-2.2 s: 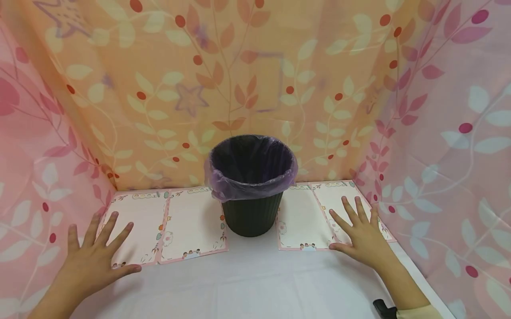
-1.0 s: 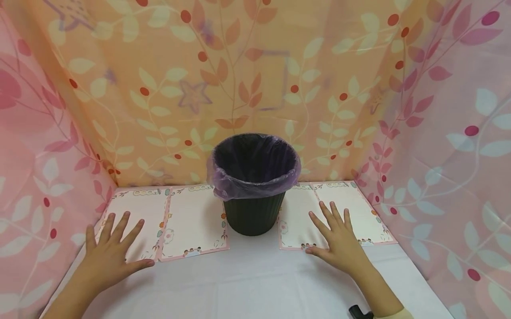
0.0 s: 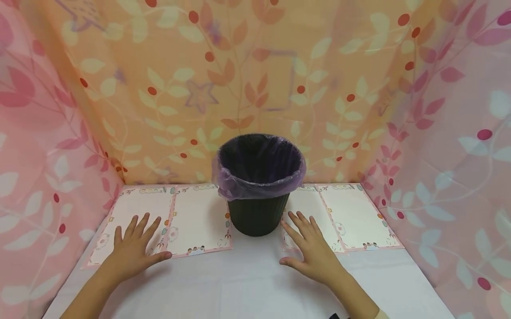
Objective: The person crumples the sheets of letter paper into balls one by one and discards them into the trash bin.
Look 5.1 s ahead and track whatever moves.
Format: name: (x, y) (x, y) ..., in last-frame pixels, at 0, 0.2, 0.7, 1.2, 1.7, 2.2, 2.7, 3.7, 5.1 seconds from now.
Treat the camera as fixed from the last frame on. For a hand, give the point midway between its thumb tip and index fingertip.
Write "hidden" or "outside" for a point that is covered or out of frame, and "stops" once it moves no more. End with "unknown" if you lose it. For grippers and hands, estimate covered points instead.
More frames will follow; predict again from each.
white letter paper with pink decorated border: (200, 220) (200, 220) (200, 220) (200, 220) (200, 220) (186, 229) (177, 240) stops
left hand: (162, 236) (164, 236) (169, 240) (173, 240) (174, 242) (161, 253) (145, 267) (141, 269) (141, 268)
right hand: (280, 244) (271, 244) (257, 242) (231, 249) (218, 244) (207, 239) (194, 226) (193, 218) (196, 213)

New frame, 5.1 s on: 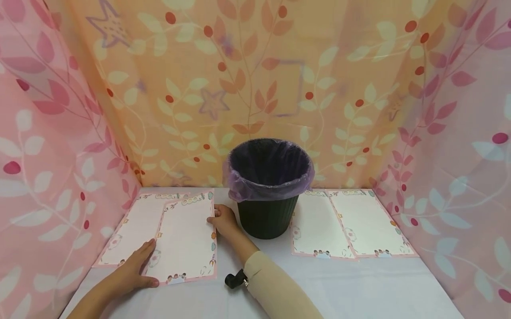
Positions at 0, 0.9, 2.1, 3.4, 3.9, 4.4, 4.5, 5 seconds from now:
white letter paper with pink decorated border: (186, 239) (180, 231) (195, 223) (255, 219) (258, 215) (255, 237) (254, 239) (265, 249)
left hand: (154, 265) (151, 245) (160, 238) (213, 229) (220, 235) (233, 241) (231, 235) (211, 240)
right hand: (207, 214) (204, 210) (231, 214) (294, 215) (297, 213) (264, 248) (267, 246) (276, 236)

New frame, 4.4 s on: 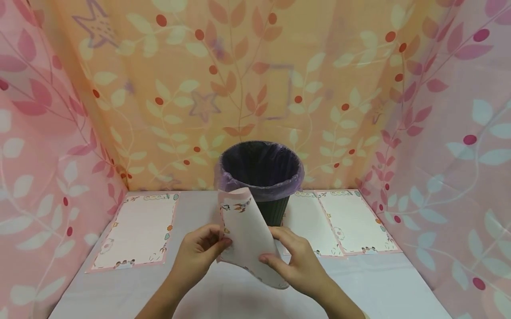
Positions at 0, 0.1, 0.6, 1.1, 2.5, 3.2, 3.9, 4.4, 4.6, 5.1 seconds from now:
white letter paper with pink decorated border: (250, 237) (249, 239) (261, 248) (267, 245) (253, 248) (258, 252) (245, 253) (251, 256) (250, 256) (248, 251)
left hand: (228, 242) (225, 236) (208, 240) (250, 264) (248, 253) (253, 253) (248, 261) (247, 265) (247, 261) (249, 253)
right hand: (259, 247) (262, 245) (270, 236) (279, 225) (255, 243) (267, 244) (252, 252) (250, 257) (249, 256) (252, 250)

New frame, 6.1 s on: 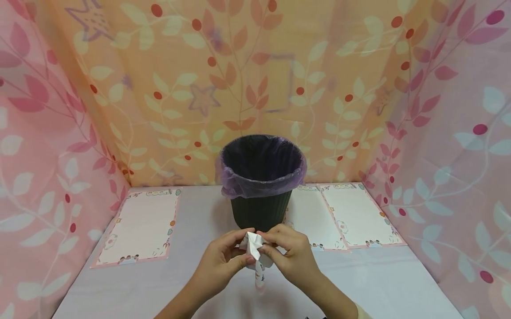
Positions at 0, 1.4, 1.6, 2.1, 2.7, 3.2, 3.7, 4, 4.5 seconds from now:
white letter paper with pink decorated border: (255, 253) (246, 248) (245, 252) (248, 251) (252, 251) (245, 251) (257, 244) (259, 244) (254, 251)
left hand: (255, 247) (241, 240) (240, 239) (250, 244) (256, 251) (246, 247) (253, 242) (253, 248) (254, 252)
right hand: (257, 245) (256, 246) (255, 252) (250, 247) (253, 247) (248, 256) (261, 242) (264, 237) (261, 243)

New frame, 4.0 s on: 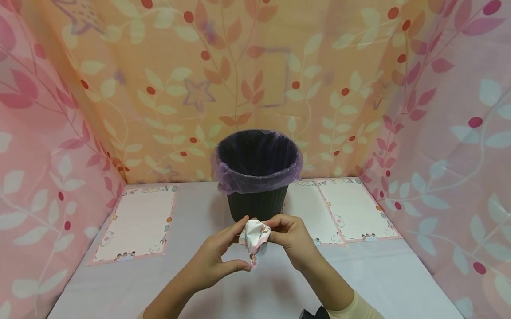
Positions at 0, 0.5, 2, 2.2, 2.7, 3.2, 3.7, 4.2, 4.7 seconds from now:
white letter paper with pink decorated border: (255, 239) (250, 247) (243, 238) (246, 242) (254, 232) (250, 243) (249, 237) (259, 231) (256, 242)
right hand: (259, 233) (256, 239) (249, 243) (247, 245) (257, 237) (252, 245) (241, 240) (254, 236) (253, 244)

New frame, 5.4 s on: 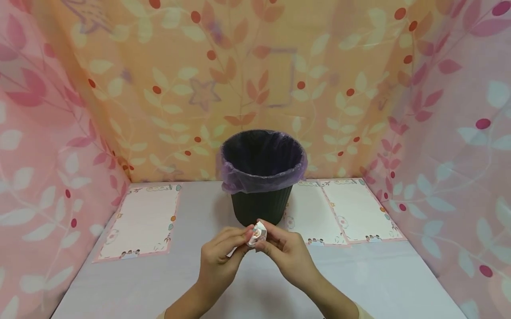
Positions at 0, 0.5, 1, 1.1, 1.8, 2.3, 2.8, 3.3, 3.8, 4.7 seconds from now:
white letter paper with pink decorated border: (256, 235) (259, 238) (261, 243) (259, 241) (251, 231) (254, 232) (253, 230) (258, 226) (258, 225) (263, 219)
left hand: (253, 241) (254, 245) (258, 249) (256, 247) (247, 231) (249, 235) (248, 233) (231, 200) (222, 168) (230, 154)
right hand: (254, 236) (259, 238) (257, 241) (255, 241) (250, 242) (254, 243) (256, 238) (261, 234) (262, 232) (267, 225)

